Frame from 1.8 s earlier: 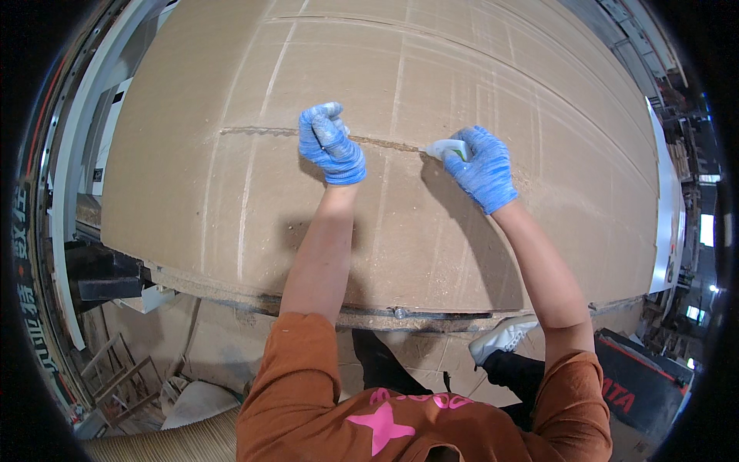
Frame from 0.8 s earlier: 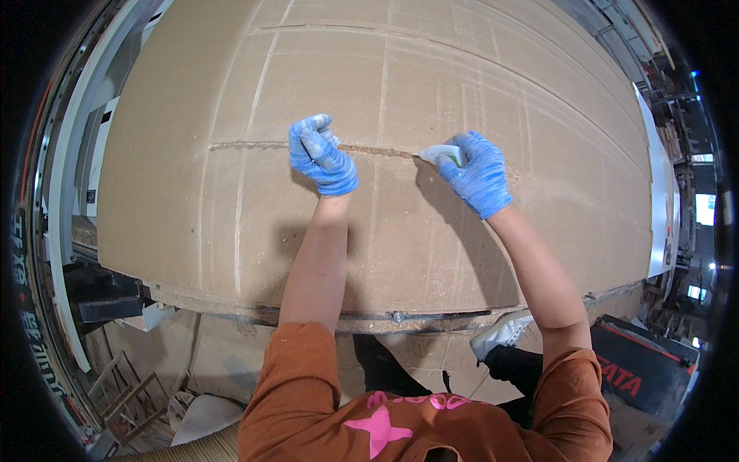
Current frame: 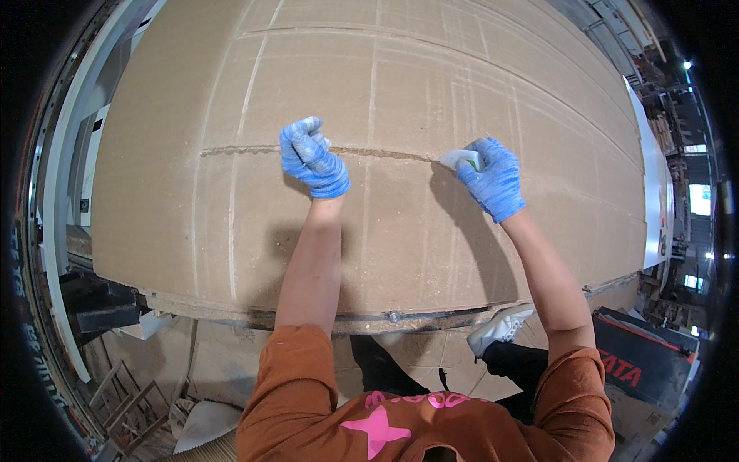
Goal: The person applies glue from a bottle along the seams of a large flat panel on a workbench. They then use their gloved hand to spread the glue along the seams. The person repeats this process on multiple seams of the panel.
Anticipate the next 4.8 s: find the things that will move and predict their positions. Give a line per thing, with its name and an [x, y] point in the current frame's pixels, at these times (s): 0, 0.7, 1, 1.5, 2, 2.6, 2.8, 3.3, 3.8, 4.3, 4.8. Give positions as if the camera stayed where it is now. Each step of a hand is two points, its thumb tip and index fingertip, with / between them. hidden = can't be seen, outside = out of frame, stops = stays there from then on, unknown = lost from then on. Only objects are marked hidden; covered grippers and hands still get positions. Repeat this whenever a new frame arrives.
white plastic glue bottle: [461, 161] [459, 162] [476, 163] [486, 166] [494, 168] [504, 170] [496, 171] [502, 172] [509, 175] [514, 177] [524, 177]
right hand: [457, 163]/[466, 156] [460, 163]/[467, 157] [473, 165]/[479, 159] [484, 169]/[490, 162] [493, 170]/[498, 165] [504, 173]/[509, 168] [497, 172]/[502, 166] [501, 174]/[507, 170] [509, 177]/[514, 173] [514, 177]/[520, 171] [524, 179]/[529, 174]

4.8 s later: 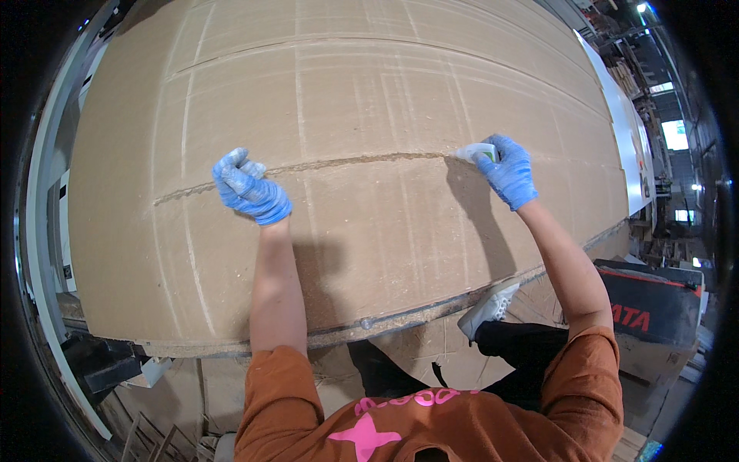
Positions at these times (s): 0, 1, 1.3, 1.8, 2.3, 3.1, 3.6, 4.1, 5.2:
white plastic glue bottle: [477, 152] [480, 154] [481, 156] [490, 156] [489, 156] [513, 158] [502, 160] [512, 159] [509, 161]
right hand: [477, 155]/[483, 148] [481, 157]/[487, 150] [481, 157]/[486, 151] [488, 157]/[494, 151] [488, 158]/[494, 152] [511, 160]/[517, 156] [500, 161]/[506, 157] [510, 161]/[516, 157] [508, 162]/[515, 158]

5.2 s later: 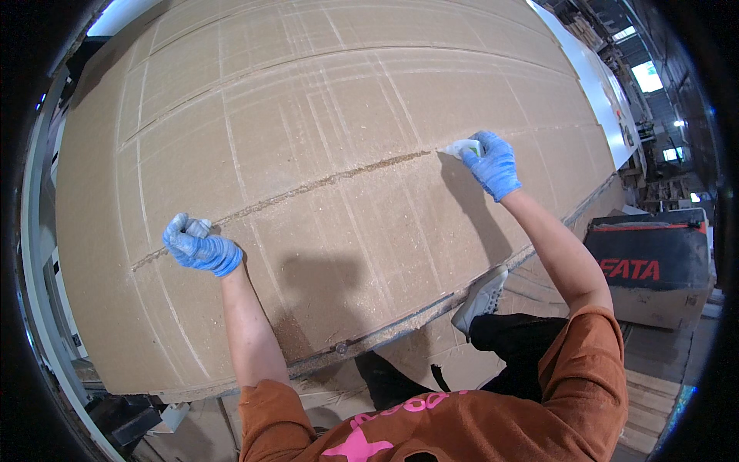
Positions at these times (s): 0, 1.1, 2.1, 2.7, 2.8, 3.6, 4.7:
white plastic glue bottle: [464, 149] [475, 148] [578, 272] [483, 369] [487, 364] [650, 304] [689, 286]
left hand: [170, 230]/[183, 217] [170, 230]/[183, 216] [419, 340]/[422, 333] [492, 372]/[486, 349] [497, 369]/[491, 347] [644, 318]/[652, 296] [686, 293]/[692, 278]
right hand: [462, 150]/[470, 144] [483, 145]/[473, 145] [586, 283]/[573, 268] [492, 378]/[475, 352] [500, 376]/[483, 352] [576, 348]/[569, 337] [610, 324]/[608, 318]

